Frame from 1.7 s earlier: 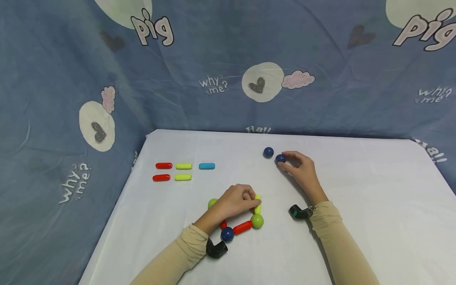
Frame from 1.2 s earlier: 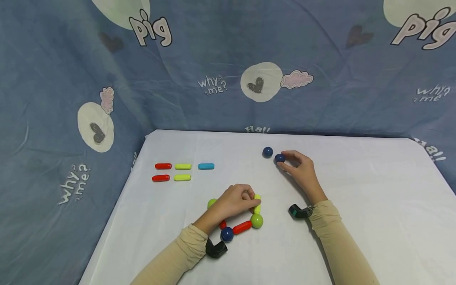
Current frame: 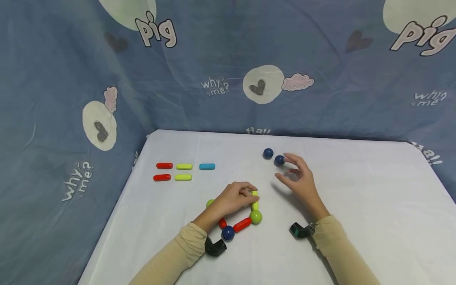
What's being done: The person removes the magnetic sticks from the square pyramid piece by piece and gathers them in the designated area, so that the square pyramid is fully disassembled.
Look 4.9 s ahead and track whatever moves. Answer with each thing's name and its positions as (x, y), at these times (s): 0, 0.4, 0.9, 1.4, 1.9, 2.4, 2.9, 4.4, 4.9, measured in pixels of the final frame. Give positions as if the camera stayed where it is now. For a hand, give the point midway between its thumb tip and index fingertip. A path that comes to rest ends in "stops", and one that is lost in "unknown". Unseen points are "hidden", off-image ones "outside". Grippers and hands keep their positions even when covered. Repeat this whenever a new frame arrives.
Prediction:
yellow magnetic stick: (255, 200) (252, 193) (249, 189) (251, 194) (249, 197) (249, 194) (248, 195) (218, 183) (209, 176)
green magnetic ball: (256, 217) (256, 209) (259, 199) (261, 193) stops
red magnetic stick: (242, 225) (245, 219) (251, 211) (256, 206) (258, 209) stops
dark blue magnetic ball: (228, 233) (233, 230) (242, 225) (251, 221) (253, 225) stops
red magnetic stick: (222, 223) (224, 220) (229, 217) (236, 217) (238, 221) (238, 221) (238, 221) stops
green magnetic ball: (210, 203) (213, 207) (217, 211) (222, 216) (223, 219) (223, 218) stops
left hand: (251, 194) (247, 189) (244, 186) (243, 194) (246, 199) (244, 195) (243, 196) (212, 185) (200, 177)
right hand: (272, 166) (255, 196) (254, 197) (255, 191) stops

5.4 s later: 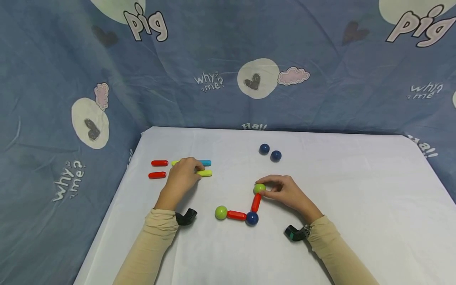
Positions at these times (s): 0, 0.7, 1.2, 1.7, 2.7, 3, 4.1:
green magnetic ball: (259, 189) (260, 189) (258, 189) (258, 189) (258, 189) (260, 185) (263, 169)
dark blue magnetic ball: (252, 219) (252, 219) (251, 218) (246, 216) (243, 217) (241, 222) (240, 220)
left hand: (195, 173) (199, 173) (233, 192) (245, 206) (242, 207) stops
right hand: (252, 188) (252, 188) (251, 187) (251, 188) (251, 188) (254, 184) (256, 168)

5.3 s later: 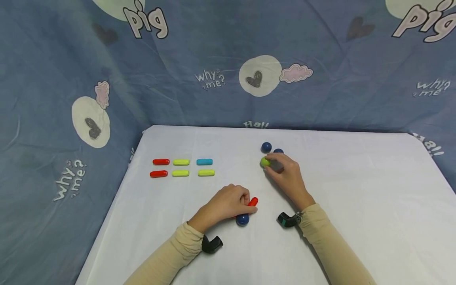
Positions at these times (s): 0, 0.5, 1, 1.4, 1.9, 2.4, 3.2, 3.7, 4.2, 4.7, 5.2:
red magnetic stick: (252, 203) (251, 202) (248, 196) (247, 198) (240, 191) (239, 190) (240, 191) (238, 191) (236, 191) (220, 191) (174, 189)
dark blue magnetic ball: (242, 219) (242, 217) (242, 211) (242, 211) (247, 202) (252, 192) (254, 189) (255, 187) stops
red magnetic stick: hidden hidden (235, 211) (234, 211) (234, 211) (252, 208) (258, 204) (260, 202) stops
green magnetic ball: hidden hidden hidden hidden (222, 222) (252, 225) (264, 219) (265, 217) stops
left hand: (244, 209) (244, 204) (243, 192) (239, 197) (235, 194) (234, 192) (236, 191) (235, 192) (232, 192) (216, 192) (173, 190)
right hand: (259, 162) (261, 160) (261, 160) (261, 160) (255, 169) (246, 184) (244, 188) (246, 186) stops

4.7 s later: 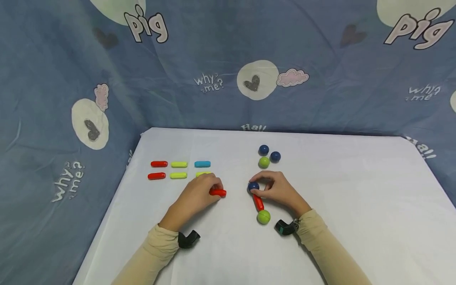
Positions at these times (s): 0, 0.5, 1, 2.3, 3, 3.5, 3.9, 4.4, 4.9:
red magnetic stick: (218, 192) (173, 191) (157, 191) stops
red magnetic stick: (259, 203) (258, 202) (258, 203) (258, 203) (251, 201) (245, 198) stops
green magnetic ball: (264, 217) (263, 217) (263, 217) (263, 217) (248, 216) (235, 207) (235, 210) (234, 213) (235, 214)
left hand: (214, 194) (171, 192) (155, 194) (157, 193) (201, 202) (238, 204) (236, 202) stops

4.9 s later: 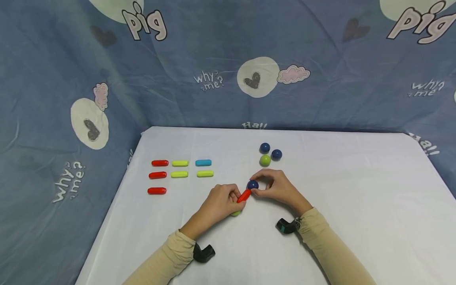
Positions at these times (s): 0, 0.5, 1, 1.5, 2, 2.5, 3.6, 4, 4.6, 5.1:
dark blue magnetic ball: (252, 186) (253, 186) (256, 181) (261, 176) (274, 169) stops
red magnetic stick: (244, 196) (244, 196) (243, 199) (243, 198) (242, 197) (242, 197) (238, 194) (237, 193) (235, 192) (236, 190)
green magnetic ball: (236, 212) (236, 212) (233, 214) (234, 214) (235, 214) (235, 213) (239, 212) (240, 211) (244, 203) (248, 194)
left hand: (236, 201) (236, 201) (235, 204) (234, 202) (235, 199) (235, 199) (235, 193) (235, 191) (229, 185) (228, 185)
right hand: (245, 185) (245, 185) (248, 181) (254, 176) (266, 169) (266, 168) (266, 168) (271, 164) (238, 200) (240, 195)

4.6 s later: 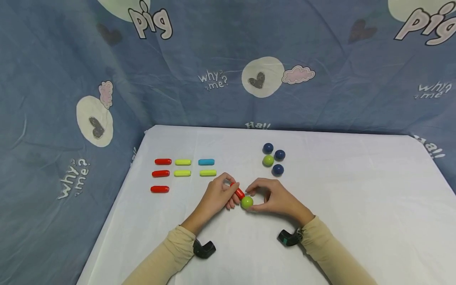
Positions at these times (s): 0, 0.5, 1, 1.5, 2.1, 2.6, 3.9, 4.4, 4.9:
red magnetic stick: (238, 192) (239, 189) (236, 190) (236, 192) (236, 193) (232, 194) (190, 188) (186, 189) (186, 189)
green magnetic ball: (247, 203) (251, 194) (250, 193) (250, 193) (251, 193) stops
left hand: (232, 184) (231, 184) (232, 191) (234, 192) (235, 194) (231, 195) (186, 190) stops
right hand: (241, 200) (243, 195) (242, 193) (242, 193) (243, 193) stops

